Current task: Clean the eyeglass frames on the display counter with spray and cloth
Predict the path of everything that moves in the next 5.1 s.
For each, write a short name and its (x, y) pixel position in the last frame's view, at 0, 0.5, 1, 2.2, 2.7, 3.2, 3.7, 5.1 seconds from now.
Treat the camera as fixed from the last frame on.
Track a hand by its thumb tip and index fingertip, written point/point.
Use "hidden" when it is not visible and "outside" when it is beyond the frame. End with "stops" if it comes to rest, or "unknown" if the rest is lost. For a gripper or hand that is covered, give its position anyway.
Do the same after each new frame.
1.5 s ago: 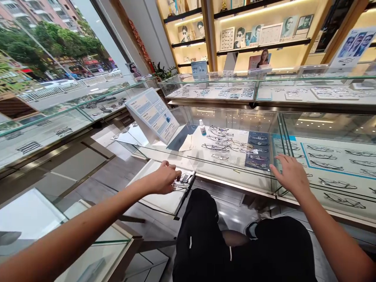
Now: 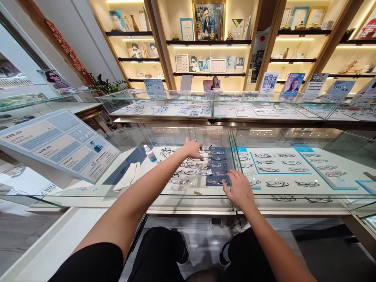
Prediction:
small white spray bottle: (150, 154) (150, 154) (150, 154) (150, 154) (150, 154) (139, 161) stops
dark-tipped eyeglasses with tag: (205, 150) (206, 145) (205, 144) (198, 147) stops
left hand: (203, 159)/(201, 151) (199, 149)/(201, 148) (201, 147)/(201, 146) (183, 144)/(181, 148) (158, 155)/(149, 150) (145, 163)/(144, 163) stops
right hand: (225, 183)/(226, 175) (225, 183)/(226, 175) (225, 182)/(225, 175) (225, 183)/(226, 175) (228, 181)/(229, 177) (177, 173)/(179, 172) (164, 172)/(165, 174) (195, 170)/(196, 173)

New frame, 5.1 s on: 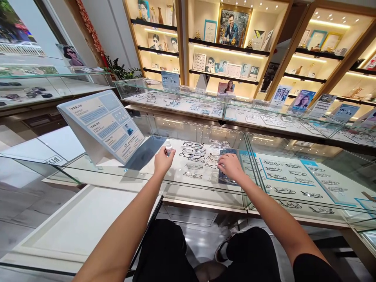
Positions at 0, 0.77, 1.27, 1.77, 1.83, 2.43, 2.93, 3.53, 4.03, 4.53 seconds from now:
small white spray bottle: (168, 148) (168, 147) (171, 151) (192, 158) (197, 161) (194, 159) (192, 157) (214, 128) (220, 135) (218, 134)
thin-rimmed eyeglasses with sleeved temples: hidden hidden hidden hidden (221, 165) (219, 161) (220, 160) (229, 137) (228, 142) (227, 138)
left hand: (175, 151)/(172, 151) (174, 151)/(172, 152) (175, 152)/(166, 144) (195, 160)/(194, 161) (199, 162)/(197, 164) unknown
right hand: (218, 165)/(218, 168) (221, 159)/(220, 159) (226, 165)/(225, 167) (223, 164)/(221, 158) (222, 163)/(220, 159) (223, 162)/(223, 164) (227, 162)/(225, 168) (233, 139)/(229, 138) (231, 144)/(231, 149) (231, 141)/(228, 142)

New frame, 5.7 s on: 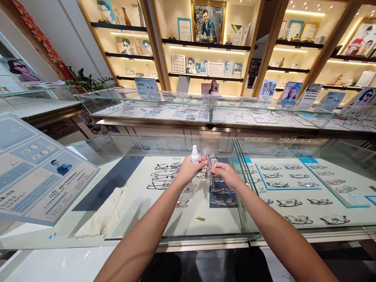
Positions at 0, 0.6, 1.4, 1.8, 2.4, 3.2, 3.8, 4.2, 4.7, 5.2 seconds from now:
small white spray bottle: (195, 157) (201, 161) (195, 155) (194, 157) (202, 161) (192, 161) (190, 154) (186, 154) (185, 159) (187, 162)
thin-rimmed eyeglasses with sleeved temples: (209, 168) (212, 163) (213, 163) (215, 162) (217, 163) (217, 159) (213, 161) (210, 163) (218, 157) (220, 158)
left hand: (210, 162)/(201, 163) (215, 170)/(209, 167) (209, 160)/(204, 161) (210, 161)/(206, 161) (217, 168)/(210, 168) (199, 158)/(197, 163) (204, 162)/(196, 163) (202, 158)/(193, 160) (176, 142)/(189, 164) (182, 148)/(191, 168)
right hand: (211, 170)/(212, 173) (215, 162)/(215, 165) (223, 157)/(222, 158) (229, 152)/(228, 153) (228, 153)/(228, 154) (229, 154)/(227, 156) (217, 169)/(213, 170) (215, 171)/(213, 173) (221, 160)/(222, 162) (221, 161)/(223, 162)

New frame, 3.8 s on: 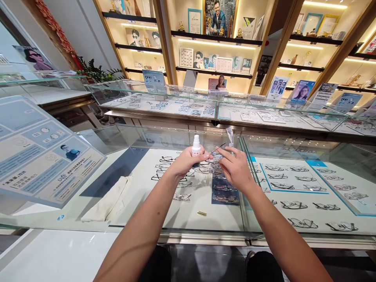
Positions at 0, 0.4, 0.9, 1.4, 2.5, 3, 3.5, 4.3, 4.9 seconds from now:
small white spray bottle: (196, 147) (192, 146) (191, 151) (193, 155) (201, 161) (204, 161) (210, 167) (145, 150) (145, 155)
thin-rimmed eyeglasses with sleeved temples: (219, 156) (216, 158) (225, 152) (227, 153) (216, 165) (219, 162) (226, 160) (240, 157) (240, 158)
left hand: (211, 156)/(201, 156) (208, 151)/(198, 153) (183, 133)/(195, 157) (189, 140)/(196, 161) (209, 154)/(203, 168) (213, 157)/(203, 169) (219, 163)/(208, 173) (150, 154)/(147, 151) (135, 174)/(127, 168)
right hand: (222, 164)/(218, 166) (220, 166)/(219, 168) (228, 155)/(228, 157) (228, 156)/(230, 158) (216, 168)/(217, 170) (221, 163)/(221, 166) (230, 155)/(229, 158) (243, 146)/(243, 147) (244, 148)/(243, 148)

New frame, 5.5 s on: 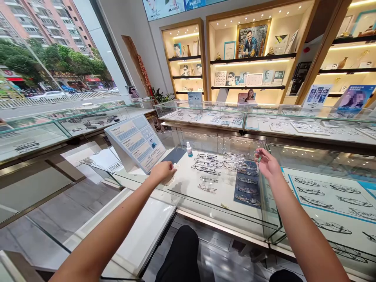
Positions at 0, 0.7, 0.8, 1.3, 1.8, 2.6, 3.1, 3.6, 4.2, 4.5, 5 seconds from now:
cream cleaning cloth: (168, 178) (166, 180) (167, 180) (170, 175) (172, 176) (228, 161) (253, 168) (242, 151) (239, 151) (250, 150) (248, 148)
thin-rimmed eyeglasses with sleeved temples: (258, 157) (259, 157) (258, 157) (258, 157) (258, 156) (257, 151) (261, 149) (257, 150) (255, 151) (252, 151) (249, 152)
left hand: (175, 170)/(171, 170) (177, 172)/(170, 174) (178, 171)/(170, 174) (178, 165)/(171, 168) (181, 168)/(170, 171) (225, 139)/(218, 141) (255, 152)/(250, 153) (250, 140)/(246, 142) (247, 136)/(240, 139) (254, 141)/(250, 144) (251, 145)/(243, 144)
right hand: (262, 149)/(262, 150) (262, 149)/(261, 150) (262, 149)/(261, 150) (262, 149)/(262, 150) (262, 149)/(261, 150) (259, 148)/(257, 149) (262, 146)/(262, 147) (258, 147)/(257, 149) (257, 147)/(255, 149) (254, 148)/(252, 151) (251, 149)/(248, 153)

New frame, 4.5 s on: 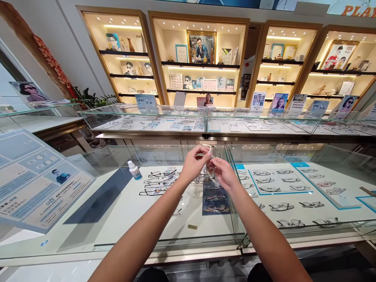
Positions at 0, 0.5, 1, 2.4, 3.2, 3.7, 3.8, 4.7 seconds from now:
cream cleaning cloth: (208, 163) (207, 159) (206, 158) (196, 158) (197, 161) (197, 159) stops
thin-rimmed eyeglasses with sleeved temples: (211, 162) (209, 164) (204, 166) (197, 166) (197, 168) (197, 167) (197, 168) (198, 165)
left hand: (211, 152)/(208, 155) (210, 155)/(202, 156) (205, 162)/(205, 162) (194, 158)/(197, 158) (198, 160)/(195, 161) (199, 162)/(196, 159) (197, 159)/(194, 161) (196, 161)/(198, 157)
right hand: (212, 160)/(211, 163) (209, 162)/(208, 166) (202, 167)/(201, 171) (197, 167)/(197, 168) (197, 167)/(195, 165) (197, 165)/(196, 165) (196, 167)/(195, 166) (199, 165)/(199, 167)

